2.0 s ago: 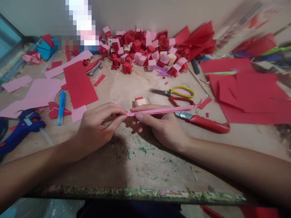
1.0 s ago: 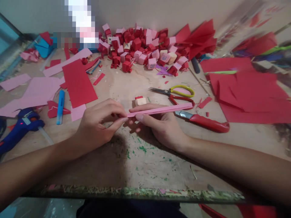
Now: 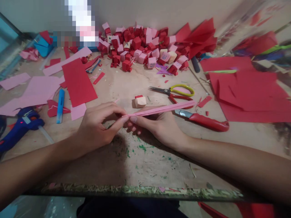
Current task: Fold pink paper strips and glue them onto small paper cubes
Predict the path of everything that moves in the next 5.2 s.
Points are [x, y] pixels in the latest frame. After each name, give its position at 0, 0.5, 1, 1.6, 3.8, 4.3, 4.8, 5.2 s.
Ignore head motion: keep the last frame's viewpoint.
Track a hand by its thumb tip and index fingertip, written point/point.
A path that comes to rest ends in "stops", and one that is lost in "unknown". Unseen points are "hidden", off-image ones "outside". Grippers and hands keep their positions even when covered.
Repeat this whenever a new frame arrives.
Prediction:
narrow folded pink paper strip: [160, 110] [159, 109] [160, 106] [159, 108] [149, 107] [149, 108] [156, 107] [146, 109]
right hand: [126, 116]/[127, 122] [128, 114]/[128, 122] [130, 112]/[130, 123] [130, 114]/[128, 115] [133, 116]/[130, 119] [134, 116]/[131, 121] [136, 116]/[135, 124] [134, 114]/[130, 114]

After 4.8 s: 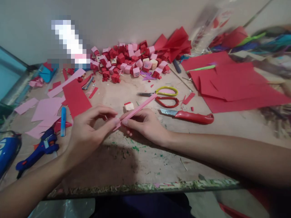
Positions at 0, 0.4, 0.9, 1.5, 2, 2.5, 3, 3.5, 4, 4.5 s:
narrow folded pink paper strip: [135, 111] [129, 113] [127, 117] [122, 120] [118, 124] [118, 123] [117, 122] [119, 120] [118, 122] [119, 123]
right hand: [119, 121]/[121, 127] [118, 120]/[117, 119] [118, 119]/[116, 120] [120, 117]/[118, 126] [121, 116]/[121, 125] [122, 118]/[121, 117] [117, 122]/[118, 120] [119, 120]/[121, 120] [119, 121]/[119, 123] [117, 122]/[123, 129]

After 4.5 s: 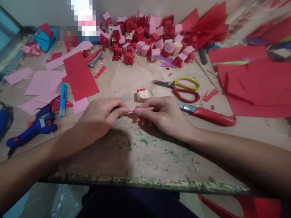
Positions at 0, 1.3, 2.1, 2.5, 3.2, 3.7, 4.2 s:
narrow folded pink paper strip: [131, 111] [132, 108] [130, 111] [130, 110] [131, 109] [134, 109] [141, 116]
left hand: [126, 107]/[125, 115] [126, 106]/[122, 115] [131, 113]/[128, 110] [129, 110]/[126, 114] [130, 108]/[130, 105] [128, 110]/[129, 114] [129, 117]/[133, 116]
right hand: [131, 109]/[136, 119] [135, 108]/[134, 110] [134, 115]/[133, 112] [134, 115]/[133, 112] [134, 112]/[132, 111] [148, 112]/[144, 115] [156, 122]/[153, 123]

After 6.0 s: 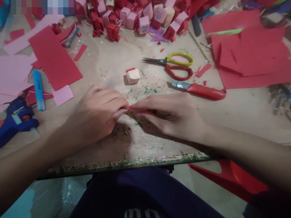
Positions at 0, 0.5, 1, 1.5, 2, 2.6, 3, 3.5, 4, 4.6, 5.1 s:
narrow folded pink paper strip: [129, 108] [132, 112] [131, 113] [134, 111] [134, 114] [134, 112] [134, 113] [137, 117] [131, 121] [130, 120] [128, 116]
left hand: [125, 106]/[126, 109] [131, 109]/[129, 112] [131, 112]/[126, 116] [132, 109]/[130, 112] [131, 112]/[133, 112] [126, 113]/[119, 118] [127, 116]/[123, 120] [130, 117]/[121, 127] [125, 122]/[115, 130] [120, 121]/[120, 126] [105, 119]/[107, 121]
right hand: [139, 112]/[131, 110] [136, 115]/[133, 116] [138, 116]/[134, 120] [138, 112]/[141, 117] [135, 113]/[135, 122] [140, 113]/[139, 121] [146, 114]/[146, 126] [145, 120]/[142, 126] unknown

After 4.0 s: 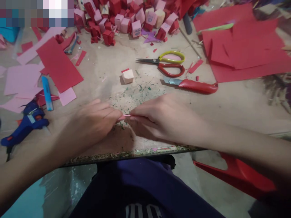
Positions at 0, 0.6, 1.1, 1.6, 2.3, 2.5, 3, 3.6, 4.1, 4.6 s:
narrow folded pink paper strip: [127, 116] [126, 115] [125, 112] [125, 115] [128, 110] [130, 108] [135, 109] [132, 121] [133, 123] [136, 102]
left hand: [121, 116]/[113, 125] [117, 115]/[118, 120] [104, 115]/[106, 117] [97, 117]/[102, 122] [116, 115]/[114, 117] [116, 109]/[115, 115] [131, 109]/[133, 120] [141, 110]/[143, 119] [143, 115]/[139, 125] [137, 104]/[135, 116]

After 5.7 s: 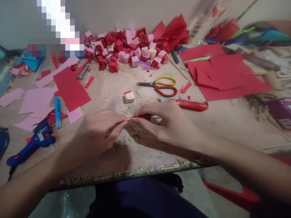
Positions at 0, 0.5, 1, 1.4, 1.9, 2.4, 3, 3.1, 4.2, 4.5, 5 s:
narrow folded pink paper strip: [129, 119] [132, 124] [131, 125] [132, 124] [122, 114] [124, 115] stops
left hand: [128, 122]/[130, 124] [131, 126]/[132, 128] [130, 126]/[135, 126] [131, 124]/[136, 127] [120, 115]/[123, 116] [121, 115]/[124, 117] [118, 115]/[125, 116] [118, 116]/[126, 116] [123, 116]/[125, 113] [125, 115]/[125, 115] [122, 114]/[124, 114]
right hand: [135, 119]/[134, 122] [135, 122]/[135, 125] [135, 123]/[133, 124] [135, 121]/[136, 124] [124, 115]/[121, 115] [126, 116]/[126, 118] [128, 118]/[124, 120] [128, 118]/[123, 120] [129, 114]/[125, 114] [129, 116]/[126, 116] [128, 112]/[125, 116]

